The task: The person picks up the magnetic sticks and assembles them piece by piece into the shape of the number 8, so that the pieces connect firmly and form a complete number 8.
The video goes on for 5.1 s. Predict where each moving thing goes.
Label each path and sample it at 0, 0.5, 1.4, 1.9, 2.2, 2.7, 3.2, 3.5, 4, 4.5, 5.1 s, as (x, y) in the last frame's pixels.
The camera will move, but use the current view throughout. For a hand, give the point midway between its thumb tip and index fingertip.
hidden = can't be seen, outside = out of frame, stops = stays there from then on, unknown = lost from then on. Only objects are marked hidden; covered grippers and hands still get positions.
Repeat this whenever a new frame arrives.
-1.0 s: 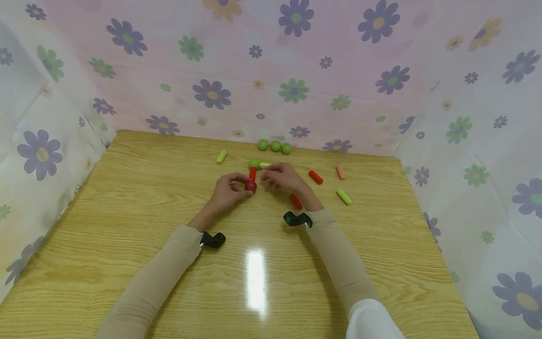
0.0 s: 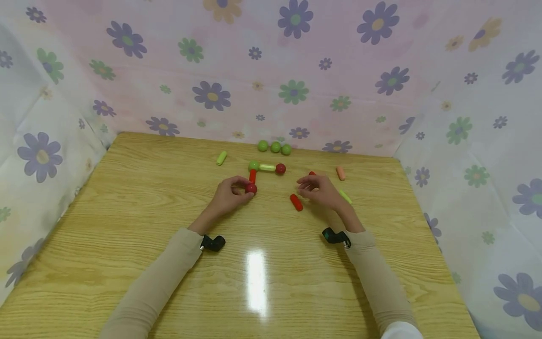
red magnetic stick: (296, 202) (296, 201) (295, 200) (295, 194) (289, 193) (284, 186) (275, 186) (271, 187) (267, 188) stops
right hand: (302, 188) (303, 203) (304, 203) (304, 196) (298, 195) (294, 188) (287, 186) (283, 187) stops

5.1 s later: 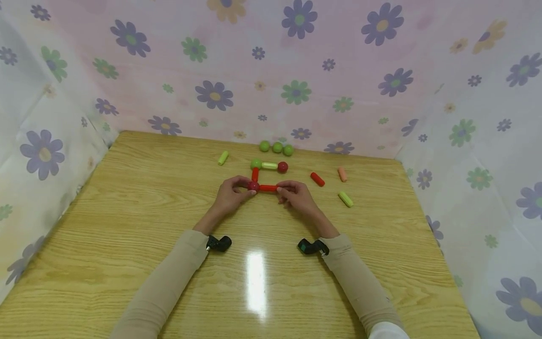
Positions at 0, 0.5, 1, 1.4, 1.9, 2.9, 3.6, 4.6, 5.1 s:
green magnetic ball: (288, 151) (288, 151) (288, 151) (288, 151) (288, 151) (288, 152) (290, 153) (288, 159) (289, 172)
right hand: (282, 188) (291, 179) (305, 150) (303, 135) (299, 126) (289, 149) (292, 150) (290, 157) (292, 169)

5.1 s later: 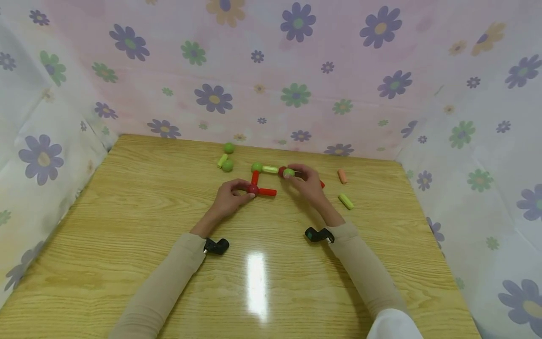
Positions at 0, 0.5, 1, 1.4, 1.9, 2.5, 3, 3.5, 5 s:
green magnetic ball: (289, 174) (286, 186) (283, 191) stops
right hand: (292, 171) (290, 184) (289, 188) (287, 190) (287, 191) (288, 192) (289, 192) (292, 189) (320, 182)

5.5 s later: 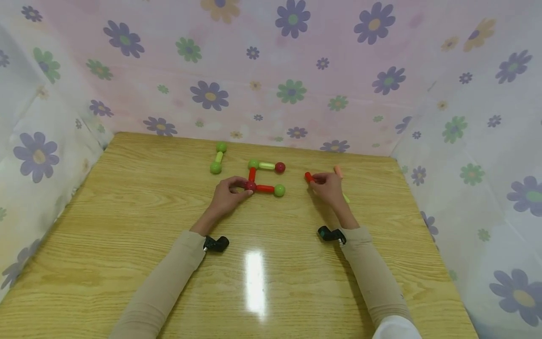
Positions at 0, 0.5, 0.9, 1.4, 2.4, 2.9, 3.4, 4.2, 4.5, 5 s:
red magnetic stick: (309, 179) (299, 180) (292, 177) (286, 176) (282, 174) stops
left hand: (255, 187) (255, 187) (255, 187) (255, 187) (255, 187) (255, 187) (255, 187) (254, 188) (238, 182) (220, 164)
right hand: (316, 180) (304, 179) (298, 175) (291, 174) (287, 174) stops

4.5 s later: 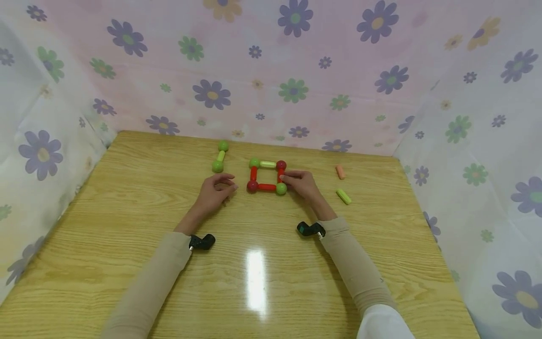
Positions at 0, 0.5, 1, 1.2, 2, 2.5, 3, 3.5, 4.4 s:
green magnetic ball: (218, 167) (218, 167) (217, 165) (217, 164) (213, 163) (216, 161) (221, 162) (225, 160) (230, 151)
green magnetic ball: (224, 146) (224, 146) (223, 145) (224, 145) (225, 144) (236, 149) (241, 150) stops
yellow-green magnetic stick: (221, 156) (221, 156) (221, 156) (221, 156) (219, 154) (226, 155) (231, 156) (236, 155) (237, 155)
left hand: (239, 181) (222, 163) (225, 160) (225, 160) (221, 159) (226, 158) (232, 159) (235, 158) (237, 152)

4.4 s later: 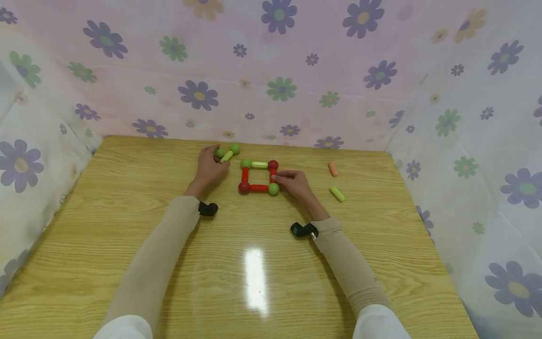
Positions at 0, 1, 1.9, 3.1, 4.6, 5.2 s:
green magnetic ball: (220, 153) (232, 152) (129, 155) stops
yellow-green magnetic stick: (227, 156) (232, 161) (229, 162) (226, 162) (222, 176) (225, 179)
left hand: (227, 153) (234, 158) (235, 160) (233, 160) (231, 177) (231, 182)

